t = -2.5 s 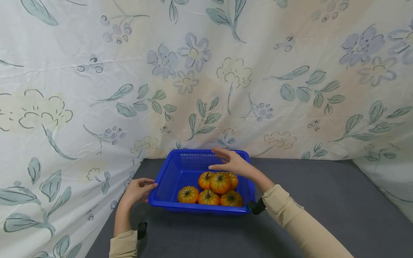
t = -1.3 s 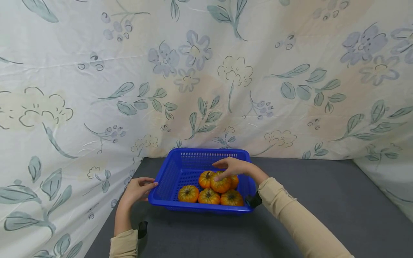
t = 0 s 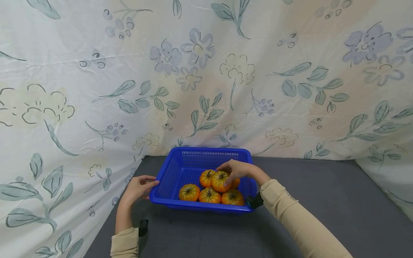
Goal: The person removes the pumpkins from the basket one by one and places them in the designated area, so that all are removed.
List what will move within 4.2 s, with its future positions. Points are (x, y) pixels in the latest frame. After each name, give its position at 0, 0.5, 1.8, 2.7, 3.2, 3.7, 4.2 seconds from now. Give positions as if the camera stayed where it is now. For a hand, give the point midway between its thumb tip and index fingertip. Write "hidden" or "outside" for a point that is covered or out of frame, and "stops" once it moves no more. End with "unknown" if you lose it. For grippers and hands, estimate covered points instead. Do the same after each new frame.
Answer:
small orange pumpkin: (221, 181) (220, 178) (224, 164) (236, 156) (243, 154) (252, 154) (259, 157)
right hand: (221, 178) (220, 175) (226, 160) (238, 152) (246, 150) (256, 150) (263, 153)

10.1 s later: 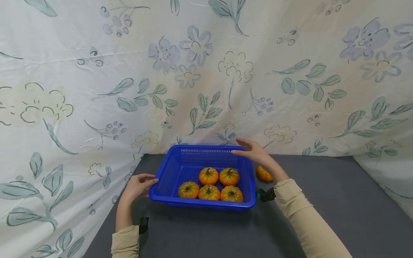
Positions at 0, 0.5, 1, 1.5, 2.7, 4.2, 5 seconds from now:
right hand: (236, 145) (229, 145) (222, 148) (212, 153) (196, 170) (191, 177) (192, 185)

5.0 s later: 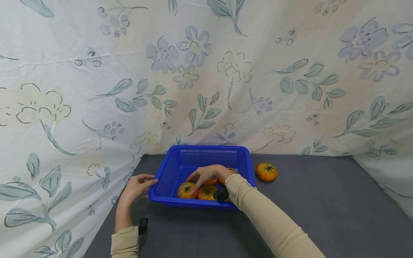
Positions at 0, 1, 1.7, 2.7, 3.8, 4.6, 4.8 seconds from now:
small orange pumpkin: (188, 191) (187, 192) (188, 192) (187, 181) (197, 167) (217, 156) (223, 155)
right hand: (190, 186) (189, 190) (189, 191) (190, 177) (201, 163) (222, 154) (228, 153)

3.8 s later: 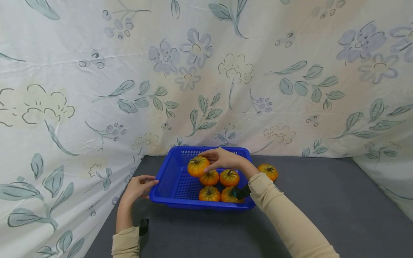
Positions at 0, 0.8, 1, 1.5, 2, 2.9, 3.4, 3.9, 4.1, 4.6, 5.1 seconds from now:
small orange pumpkin: (198, 167) (218, 157) (224, 155) (237, 154) (252, 151) (278, 159) (286, 166) (288, 170) stops
right hand: (202, 163) (223, 154) (229, 153) (243, 151) (258, 150) (284, 158) (292, 165) (295, 169) (295, 169) (295, 166) (291, 156)

